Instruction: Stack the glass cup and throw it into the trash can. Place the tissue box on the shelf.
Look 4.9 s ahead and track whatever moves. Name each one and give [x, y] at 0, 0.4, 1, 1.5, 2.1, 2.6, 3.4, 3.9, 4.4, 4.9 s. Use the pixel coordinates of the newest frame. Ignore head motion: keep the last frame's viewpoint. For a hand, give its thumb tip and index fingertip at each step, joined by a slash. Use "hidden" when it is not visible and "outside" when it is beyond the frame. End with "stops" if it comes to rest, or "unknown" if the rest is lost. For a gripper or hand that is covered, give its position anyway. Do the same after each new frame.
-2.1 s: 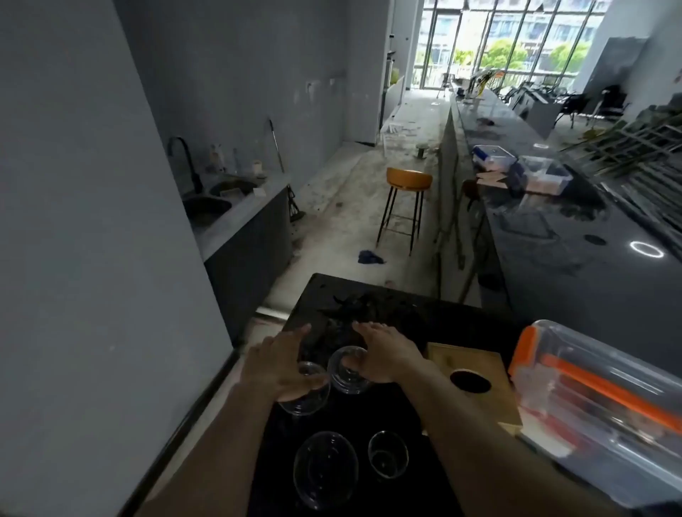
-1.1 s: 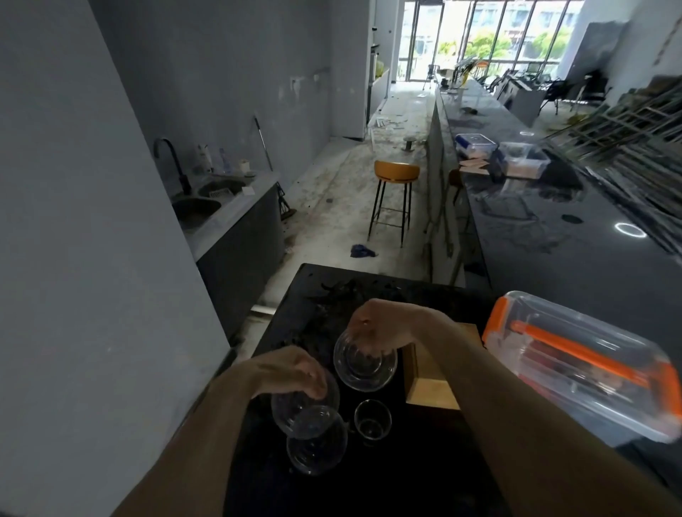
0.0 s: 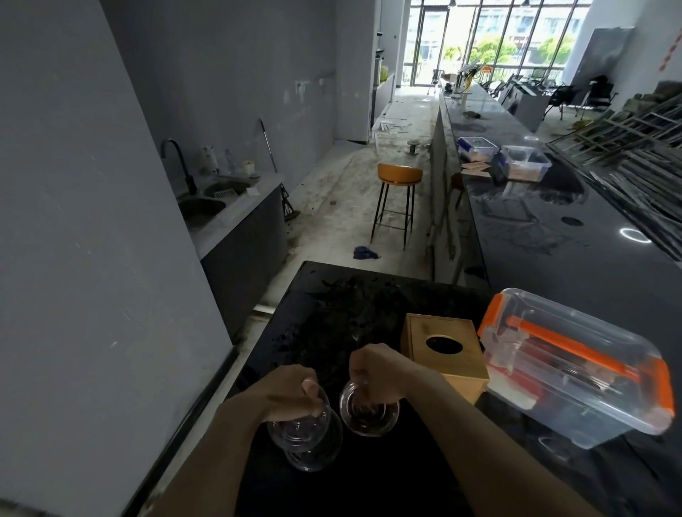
clear cup: [298, 422] [302, 446] [261, 371] [141, 415] outside outside hidden hidden hidden hidden
clear cup: [369, 407] [372, 385] [313, 358] [157, 417] outside outside hidden hidden hidden hidden
wide clear cup: [315, 445] [320, 430] [257, 375] hidden hidden hidden hidden hidden hidden hidden
left hand: [319, 408]/[315, 399] [315, 462]/[314, 412] [250, 368]/[251, 342] [119, 405]/[129, 393] outside/[55, 508] outside outside outside/[172, 502] outside/[113, 497] [81, 506]/[74, 438]
right hand: [359, 395]/[357, 389] [357, 380]/[356, 369] [294, 355]/[313, 326] [141, 396]/[169, 365] outside/[91, 491] outside outside outside/[201, 512] outside/[145, 501] [98, 508]/[116, 444]

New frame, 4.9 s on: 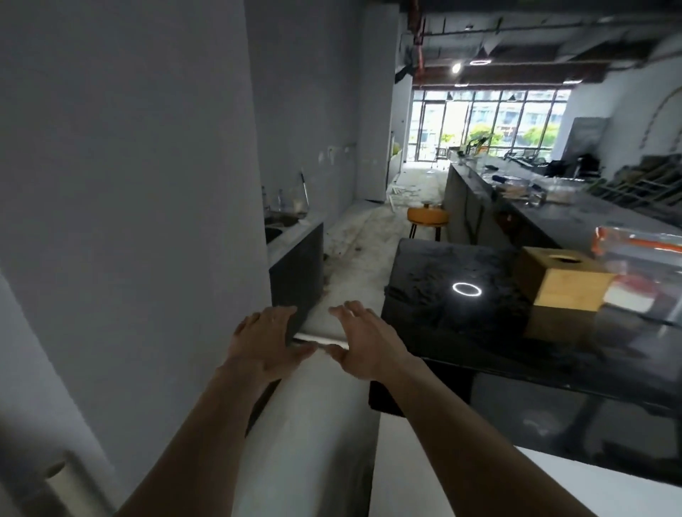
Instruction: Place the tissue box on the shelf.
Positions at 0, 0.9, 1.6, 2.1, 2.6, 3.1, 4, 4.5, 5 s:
wooden tissue box: [565, 278] [565, 278] [552, 283] [382, 281] hidden hidden hidden hidden hidden
left hand: [316, 342]/[294, 303] [592, 270]/[554, 242] [545, 258]/[538, 263] [350, 272]/[349, 284] unknown
right hand: [329, 345]/[332, 304] [668, 284]/outside [609, 266]/[593, 272] [437, 264]/[418, 259] unknown

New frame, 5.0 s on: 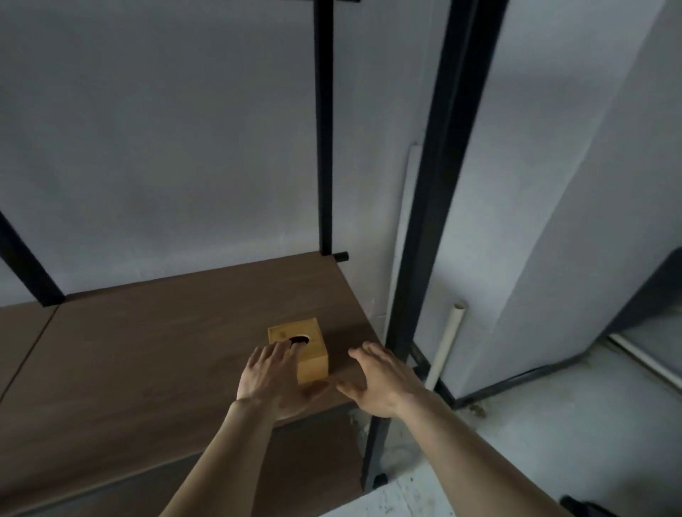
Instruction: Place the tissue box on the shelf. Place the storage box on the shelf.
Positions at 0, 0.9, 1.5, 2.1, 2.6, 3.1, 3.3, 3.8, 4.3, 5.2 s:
clear storage box with orange handle: hidden hidden hidden hidden hidden hidden hidden outside [491, 494] [143, 363]

